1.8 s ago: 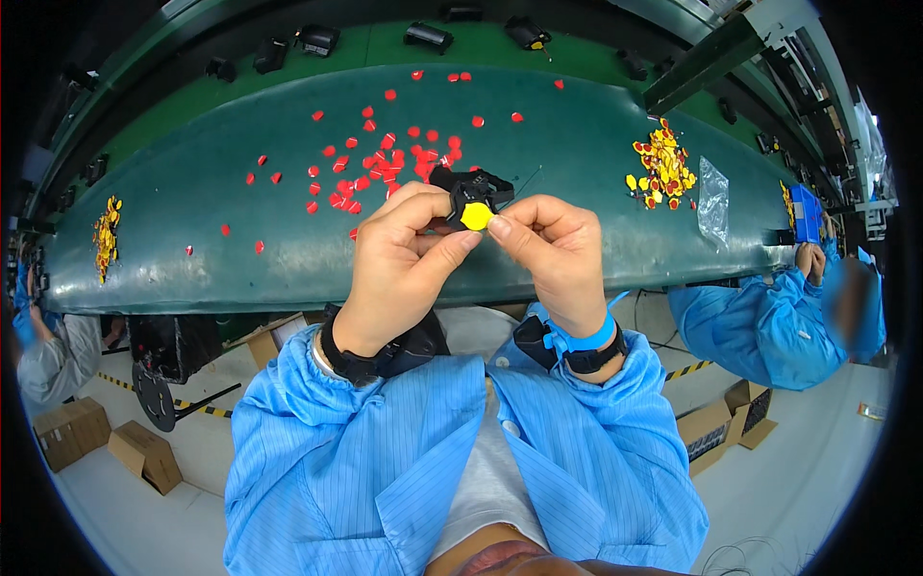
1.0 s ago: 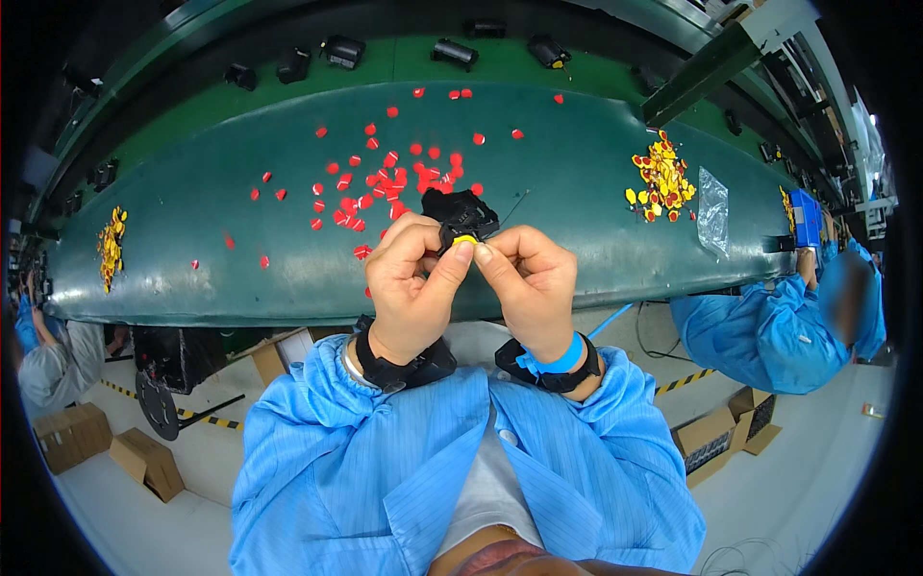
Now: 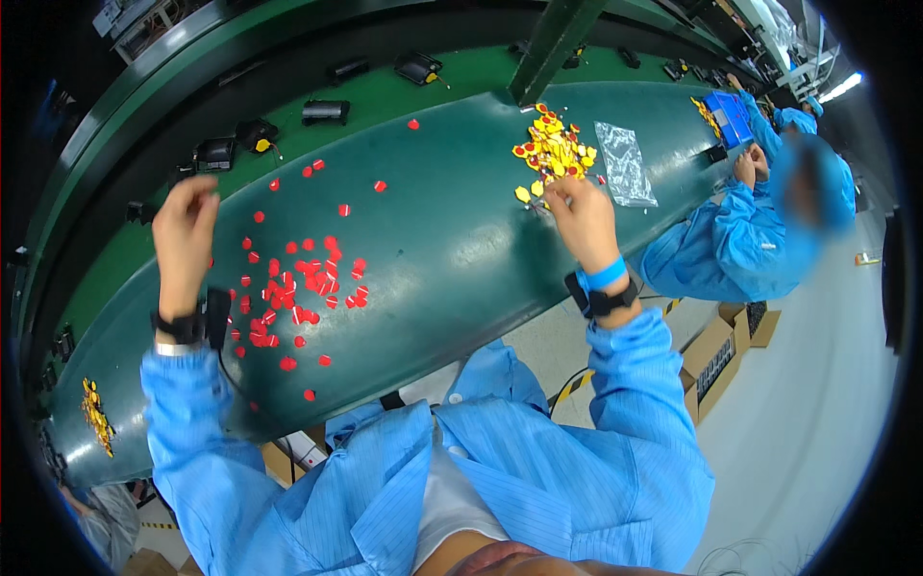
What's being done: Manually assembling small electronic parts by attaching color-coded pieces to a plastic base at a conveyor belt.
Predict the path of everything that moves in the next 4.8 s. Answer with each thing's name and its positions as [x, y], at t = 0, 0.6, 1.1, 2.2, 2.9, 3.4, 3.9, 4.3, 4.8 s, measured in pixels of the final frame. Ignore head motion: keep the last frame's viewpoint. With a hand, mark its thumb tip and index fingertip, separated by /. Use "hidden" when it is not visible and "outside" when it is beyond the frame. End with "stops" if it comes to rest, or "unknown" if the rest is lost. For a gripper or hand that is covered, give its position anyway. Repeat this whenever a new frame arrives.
black plastic housing: [141, 212] [141, 212] [141, 212] [141, 212] [141, 212] [209, 162] [221, 166] [335, 302] [381, 342]
yellow hexagonal piece: hidden hidden [427, 250] [415, 310] [504, 282] [514, 245] [478, 243] [380, 296] [408, 328]
left hand: [216, 200]/[214, 181] [354, 363]/[357, 352] [407, 287]/[408, 272] [385, 339]/[391, 331] [380, 365]/[376, 356] [191, 153]/[195, 172] [215, 171]/[216, 171] [348, 340]/[337, 329] [376, 375]/[369, 365]
right hand: [552, 197]/[552, 192] [534, 139]/[533, 135] [432, 248]/[426, 241] [410, 324]/[405, 325] [510, 284]/[508, 293] [527, 243]/[524, 251] [489, 236]/[482, 239] [378, 309]/[371, 307] [410, 343]/[407, 343]

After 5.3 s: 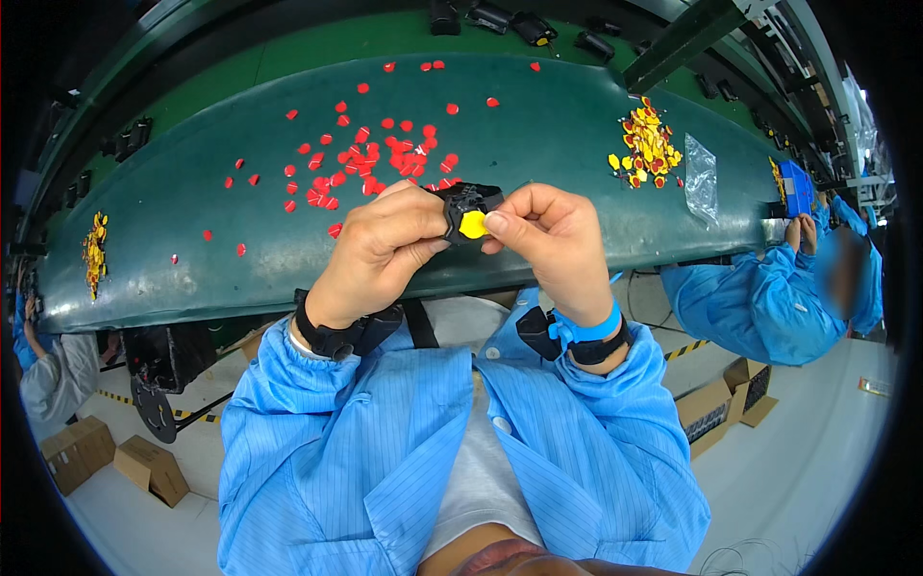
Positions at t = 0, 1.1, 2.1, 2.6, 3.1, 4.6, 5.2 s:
black plastic housing: [467, 206] [433, 196] outside stops
yellow hexagonal piece: [475, 225] hidden outside stops
yellow hexagonal piece: hidden hidden hidden hidden [568, 171] [581, 202] [574, 190]
left hand: [441, 248]/[447, 230] [440, 220]/[436, 216] [311, 61]/[309, 52] [370, 230]/[372, 227] [500, 207]/[505, 194] [354, 220]/[354, 212] [157, 106]/[156, 113]
right hand: [488, 217]/[492, 223] [453, 224]/[461, 226] [629, 142]/[635, 137] [651, 103]/[650, 108] [584, 173]/[569, 177] [591, 206]/[586, 212] [584, 191]/[581, 202]

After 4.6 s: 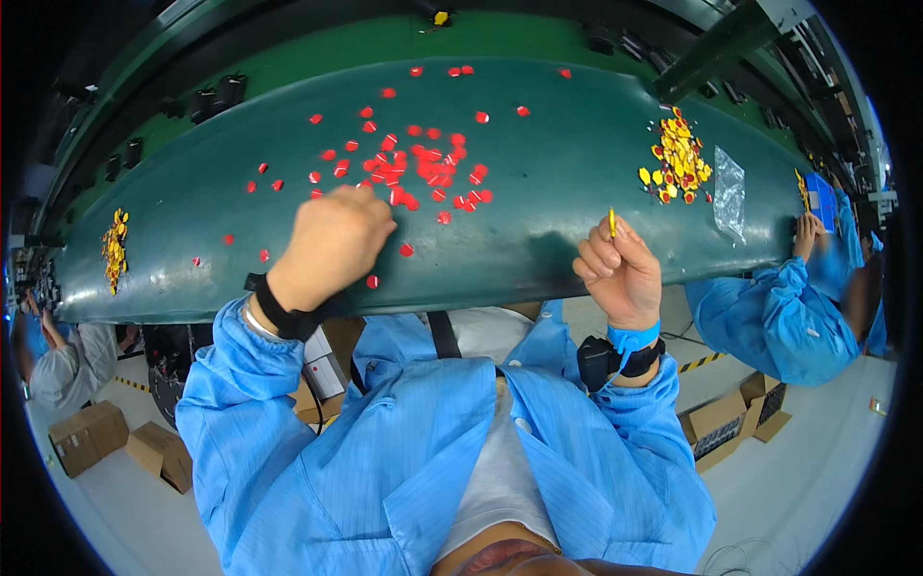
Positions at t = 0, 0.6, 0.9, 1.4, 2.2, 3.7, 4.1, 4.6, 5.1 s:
black plastic housing: [173, 108] [173, 108] [189, 103] [245, 40] [527, 221] [547, 235] [557, 243] [542, 239] [543, 226]
yellow hexagonal piece: [611, 223] [577, 169] [567, 156] [513, 128] [555, 250] [553, 259] [546, 260] [539, 260] [537, 255]
left hand: [380, 232]/[381, 223] [179, 105]/[178, 112] [183, 90]/[172, 114] [249, 52]/[248, 49] [492, 254]/[491, 223] [506, 247]/[513, 231] [512, 249]/[522, 233] [519, 265]/[521, 240] [513, 253]/[513, 234]
right hand: [621, 228]/[615, 234] [614, 208]/[611, 219] [616, 209]/[614, 219] [573, 191]/[568, 200] [548, 239]/[540, 244] [545, 252]/[544, 256] unknown

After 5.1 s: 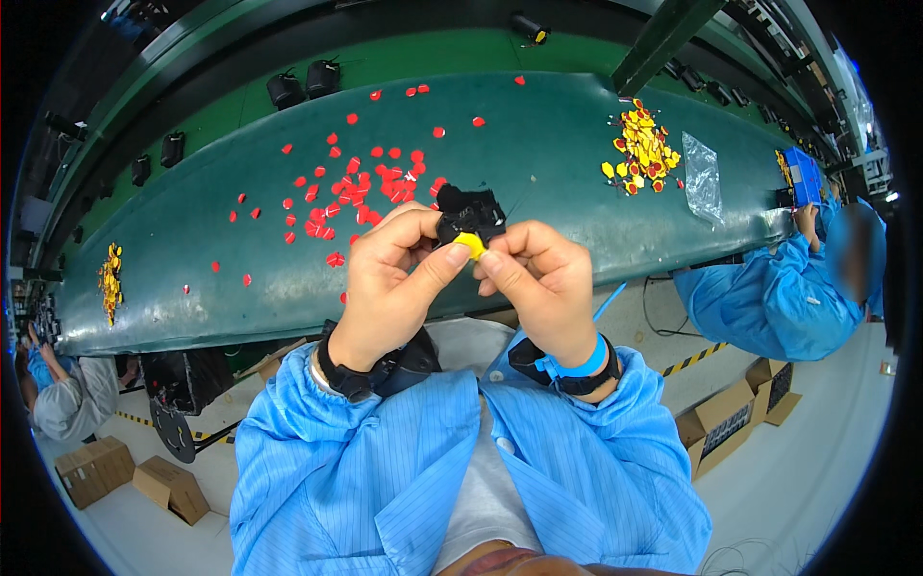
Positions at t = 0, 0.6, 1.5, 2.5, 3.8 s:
black plastic housing: [469, 215] [444, 220] [430, 230] [281, 82] [262, 53]
yellow hexagonal piece: [469, 245] [455, 255] [435, 256] [282, 86] [259, 68]
left hand: [464, 252]/[463, 235] [446, 255]/[452, 221] [452, 262]/[446, 248] [276, 80]/[278, 69] [448, 250]/[456, 237]
right hand: [485, 255]/[488, 259] [491, 254]/[491, 257] [467, 262]/[474, 265] [629, 126]/[629, 120] [491, 240]/[483, 263]

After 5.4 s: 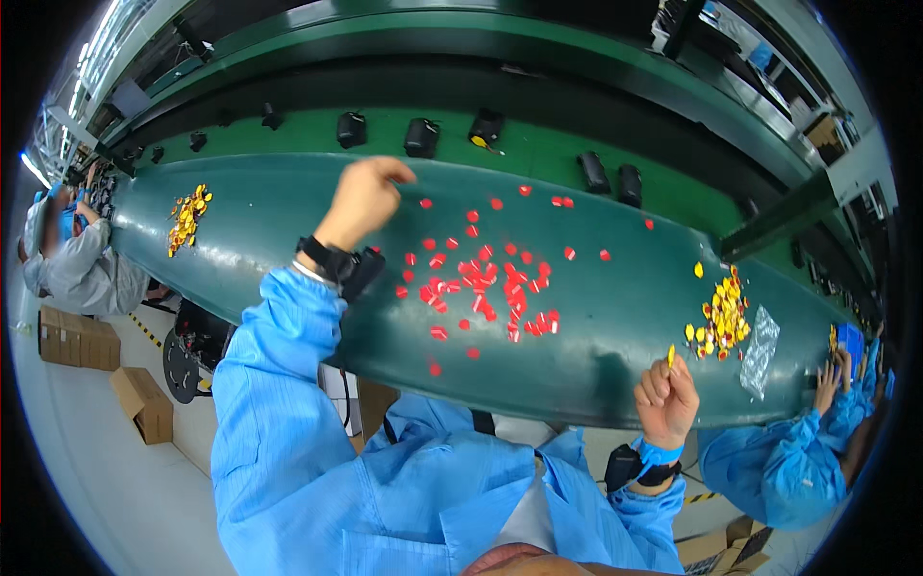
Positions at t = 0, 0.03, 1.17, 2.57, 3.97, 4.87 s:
black plastic housing: [270, 115] [270, 115] [449, 210] [550, 401] [361, 126] [419, 127]
yellow hexagonal piece: [671, 356] [670, 351] [544, 289] [539, 385] hidden [420, 131]
left hand: [400, 195]/[413, 190] [373, 176]/[387, 169] [434, 247]/[433, 232] [509, 399]/[509, 390] [373, 138]/[368, 128] [438, 260]/[447, 251]
right hand: [674, 362]/[669, 372] [674, 361]/[671, 371] [552, 297]/[541, 304] [555, 400]/[559, 408] [625, 353]/[628, 336] [688, 263]/[693, 263]

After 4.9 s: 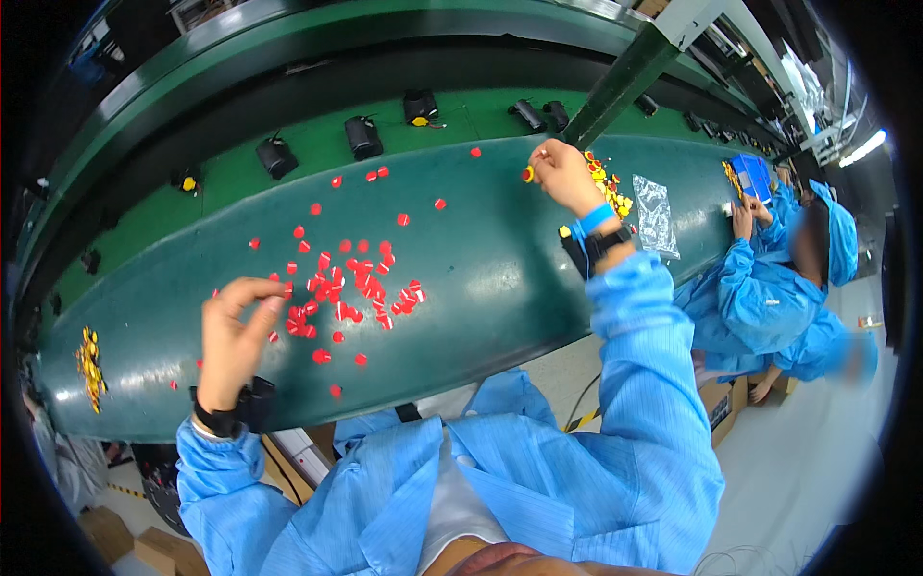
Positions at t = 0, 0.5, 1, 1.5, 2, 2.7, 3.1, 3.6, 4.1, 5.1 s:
yellow hexagonal piece: [529, 174] [441, 331] [439, 345] [459, 346] [512, 299] [491, 257] [485, 253] stops
red adhesive backing: [528, 176] [438, 327] hidden hidden hidden hidden hidden [179, 289] stops
left hand: [276, 302]/[279, 289] [431, 332]/[434, 321] [423, 348]/[420, 332] [388, 296]/[388, 289] [367, 303]/[376, 292] [204, 275]/[204, 275] [189, 283]/[179, 279] [178, 286]/[159, 295] [171, 290]/[165, 292] [185, 313]/[184, 309]
right hand: [527, 167]/[534, 165] [467, 309]/[456, 312] [458, 334]/[452, 342] [472, 338]/[470, 342] [523, 297]/[522, 305] [507, 260]/[506, 265] [504, 255]/[502, 261] [497, 258]/[494, 262] [489, 258]/[487, 263] [495, 253]/[492, 256]

